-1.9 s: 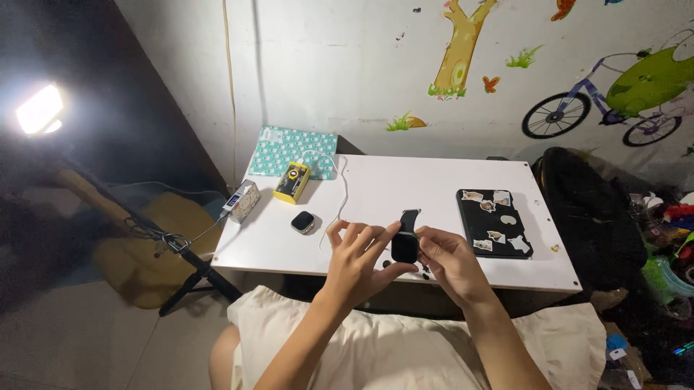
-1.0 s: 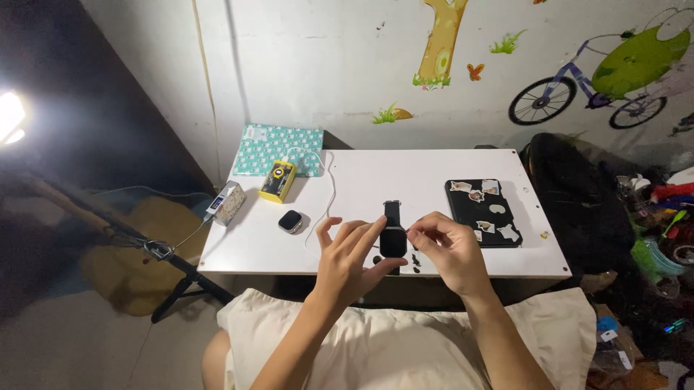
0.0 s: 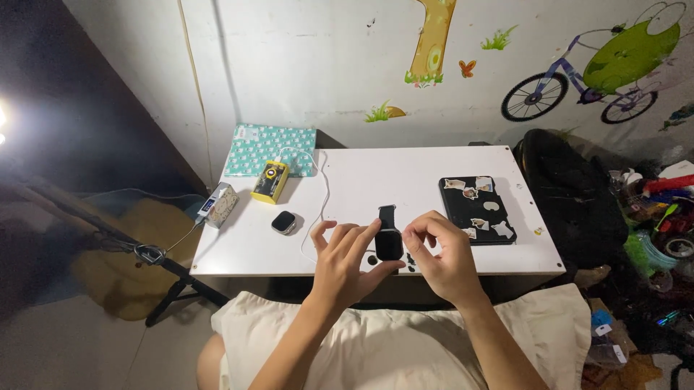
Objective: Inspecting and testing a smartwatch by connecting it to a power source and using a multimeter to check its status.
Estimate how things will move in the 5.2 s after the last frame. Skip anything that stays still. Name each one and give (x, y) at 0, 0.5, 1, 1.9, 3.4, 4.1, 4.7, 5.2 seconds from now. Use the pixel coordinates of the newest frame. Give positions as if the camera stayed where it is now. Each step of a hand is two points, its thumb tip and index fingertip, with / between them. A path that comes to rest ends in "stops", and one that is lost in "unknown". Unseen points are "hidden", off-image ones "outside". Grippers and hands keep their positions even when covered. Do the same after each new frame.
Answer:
smartwatch with black strap: (388, 245) (391, 233) (402, 223) (409, 221) stops
grey power bank with stickers: (218, 205) (218, 205) (218, 205) (218, 205) (213, 193) (322, 187) stops
yellow and black power bank: (270, 181) (270, 181) (270, 181) (270, 181) (270, 181) (270, 181) (272, 184) (250, 202)
white charging cable: (326, 195) (326, 195) (326, 198) (254, 199) (254, 199) (254, 199) (312, 190) (286, 188)
black USB lamp cable: (184, 235) (184, 235) (184, 235) (197, 219) (187, 232) (210, 217) (190, 244) (190, 244)
left hand: (400, 259)/(381, 223) (390, 248)/(378, 214) (373, 234)/(374, 226) (211, 223)/(197, 211) (192, 227)/(187, 223) (222, 222)/(212, 216) (252, 216)/(231, 201) (270, 216)/(248, 211)
right hand: (404, 232)/(403, 240) (401, 226)/(396, 229) (407, 213)/(396, 213) (416, 206)/(410, 198) (213, 199)/(209, 183) (286, 175)/(300, 164) (270, 159)/(285, 164) (250, 178)/(256, 181)

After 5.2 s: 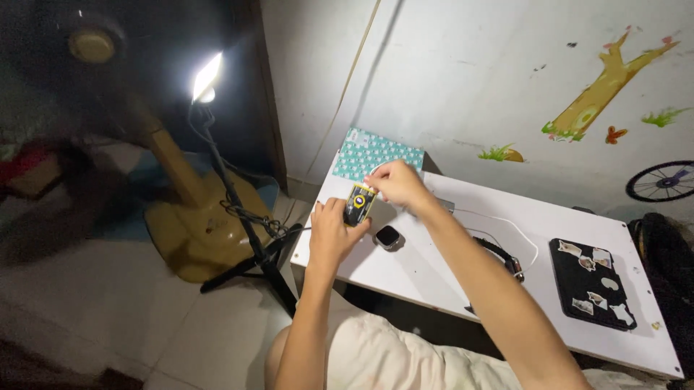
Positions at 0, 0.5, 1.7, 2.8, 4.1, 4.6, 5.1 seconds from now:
yellow and black power bank: (359, 205) (356, 205) (361, 208) (371, 210) (357, 221) stops
white charging cable: (488, 217) (502, 221) (534, 245) (480, 227) stops
black USB lamp cable: (295, 229) (295, 229) (295, 229) (301, 238) (334, 219) (331, 221) (276, 214)
left hand: (371, 223)/(349, 212) (364, 223)/(346, 213) (366, 225)/(348, 215) (344, 241)/(346, 199) (337, 223)/(342, 221) (331, 225)/(336, 229) (331, 222)/(329, 224)
right hand: (367, 182)/(368, 186) (363, 178)/(364, 183) (432, 142)/(432, 157) (362, 214)/(374, 196) (352, 225)/(354, 197) (348, 229)/(349, 200) (351, 224)/(352, 195)

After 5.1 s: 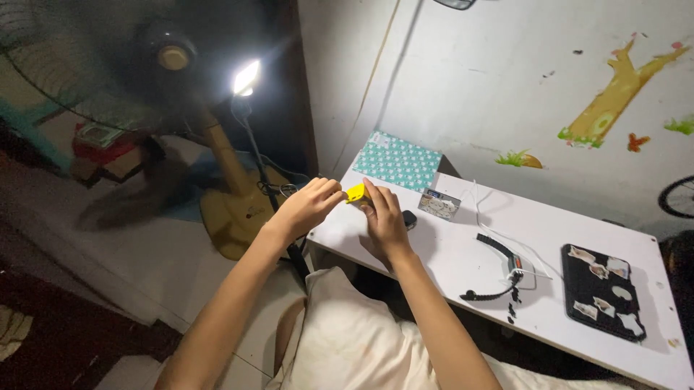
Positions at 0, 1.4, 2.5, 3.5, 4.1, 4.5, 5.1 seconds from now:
smartwatch with black strap: (515, 266) (515, 266) (515, 266) (515, 266) (505, 267) (509, 256) (499, 280)
grey power bank with stickers: (439, 204) (439, 204) (439, 204) (439, 204) (439, 204) (439, 204) (407, 175)
white charging cable: (479, 218) (479, 218) (479, 218) (479, 218) (479, 218) (479, 218) (446, 192)
black USB lamp cable: (295, 187) hidden (333, 189) (310, 211) stops
left hand: (342, 201)/(339, 201) (351, 202)/(351, 196) (327, 203)/(334, 177) (365, 216)/(355, 179) (500, 286)/(498, 265) (463, 226)/(467, 208) (414, 180)/(397, 172)
right hand: (360, 205)/(364, 179) (357, 215)/(355, 189) (346, 203)/(351, 176) (515, 137)/(500, 132) (511, 272)/(509, 267) (511, 268)/(516, 250) (454, 199)/(450, 182)

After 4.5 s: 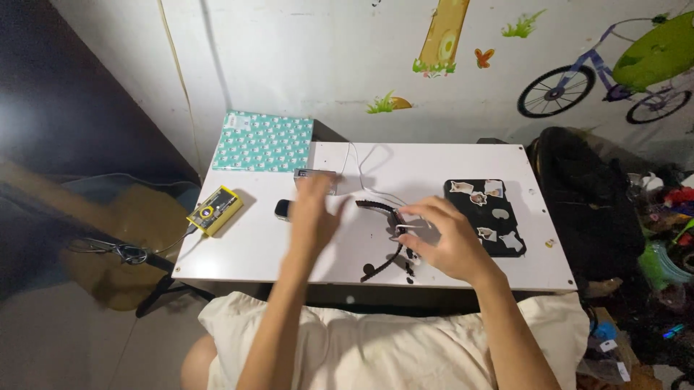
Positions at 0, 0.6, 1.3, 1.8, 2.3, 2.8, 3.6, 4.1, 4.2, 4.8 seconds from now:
smartwatch with black strap: (396, 222) (392, 251) stops
grey power bank with stickers: (317, 180) (265, 170) (299, 184) (286, 188) (290, 195) (294, 200) (301, 200) (305, 198) (307, 197) (286, 203)
white charging cable: (361, 180) (325, 168) (337, 164) (330, 185) (334, 198) (333, 222) (337, 223) (339, 228) (341, 229) (337, 184)
left hand: (349, 202)/(346, 181) (273, 172)/(251, 168) (307, 201)/(279, 158) (269, 194)/(267, 170) (273, 203)/(270, 179) (290, 210)/(264, 187) (308, 221)/(272, 179) (313, 219)/(277, 176) (321, 218)/(285, 178) (308, 220)/(281, 195)
right hand: (399, 236)/(400, 215) (330, 175)/(320, 158) (326, 169)/(319, 157) (316, 204)/(314, 195) (329, 204)/(322, 196) (330, 208)/(324, 203) (335, 210)/(330, 202) (337, 211)/(333, 202) (339, 208)/(334, 200) (394, 211)/(397, 184)

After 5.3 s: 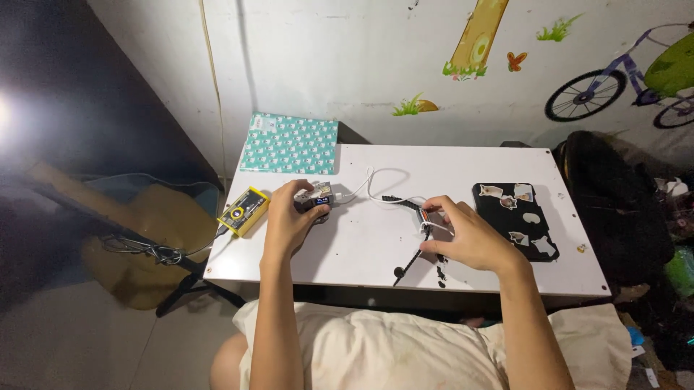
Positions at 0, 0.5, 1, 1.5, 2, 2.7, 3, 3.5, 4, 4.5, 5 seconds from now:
smartwatch with black strap: (425, 220) (428, 220) (429, 230) (442, 226) (432, 231) (430, 230) (429, 229) (432, 222) (429, 232) (461, 218) (504, 212)
white charging cable: (373, 184) (374, 190) (372, 193) (371, 196) (369, 196) (370, 197) (369, 197) (370, 196) (370, 198) (391, 205) (410, 195)
left hand: (330, 208)/(310, 189) (322, 195)/(318, 185) (427, 242)/(425, 234) (413, 238)/(413, 229) (425, 244)/(424, 237) (426, 246)/(426, 237) (426, 245)/(425, 236) (417, 237)/(417, 229) (418, 241)/(426, 233) (418, 237)/(419, 228) (412, 237)/(407, 222)
right hand: (416, 249)/(425, 210) (424, 237)/(423, 207) (423, 254)/(428, 212) (442, 238)/(444, 208) (432, 244)/(433, 211) (428, 243)/(431, 209) (429, 242)/(432, 209) (432, 235)/(434, 205) (438, 228)/(437, 217) (472, 212)/(470, 200) (501, 208)/(514, 199)

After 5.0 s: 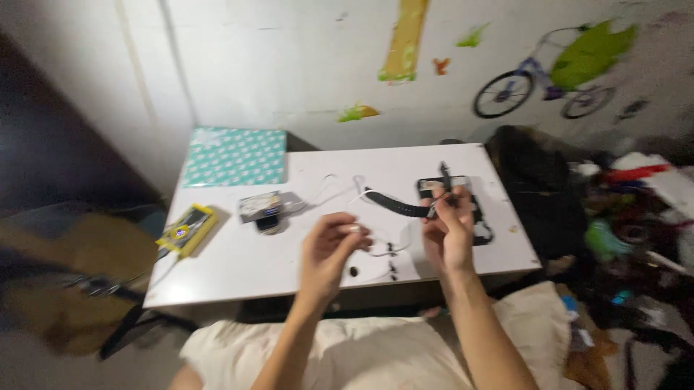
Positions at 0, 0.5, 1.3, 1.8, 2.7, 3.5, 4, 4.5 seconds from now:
smartwatch with black strap: (442, 203) (480, 203) (413, 239) (410, 242) (424, 243) (491, 252) (433, 278) (435, 274)
white charging cable: (356, 195) (328, 189) (341, 197) (340, 198) (338, 208) (338, 204) (341, 214) (341, 214)
left hand: (361, 235)/(356, 221) (278, 220)/(272, 212) (405, 260)/(406, 257) (405, 260)/(408, 259) (409, 263)/(405, 259) (349, 241)/(354, 230) (417, 272)/(422, 261) (416, 268)/(425, 258)
right hand: (441, 200)/(451, 191) (497, 207)/(485, 189) (425, 244)/(414, 205) (422, 249)/(410, 207) (434, 247)/(435, 218) (485, 260)/(527, 255) (439, 289)/(466, 282) (439, 287)/(468, 278)

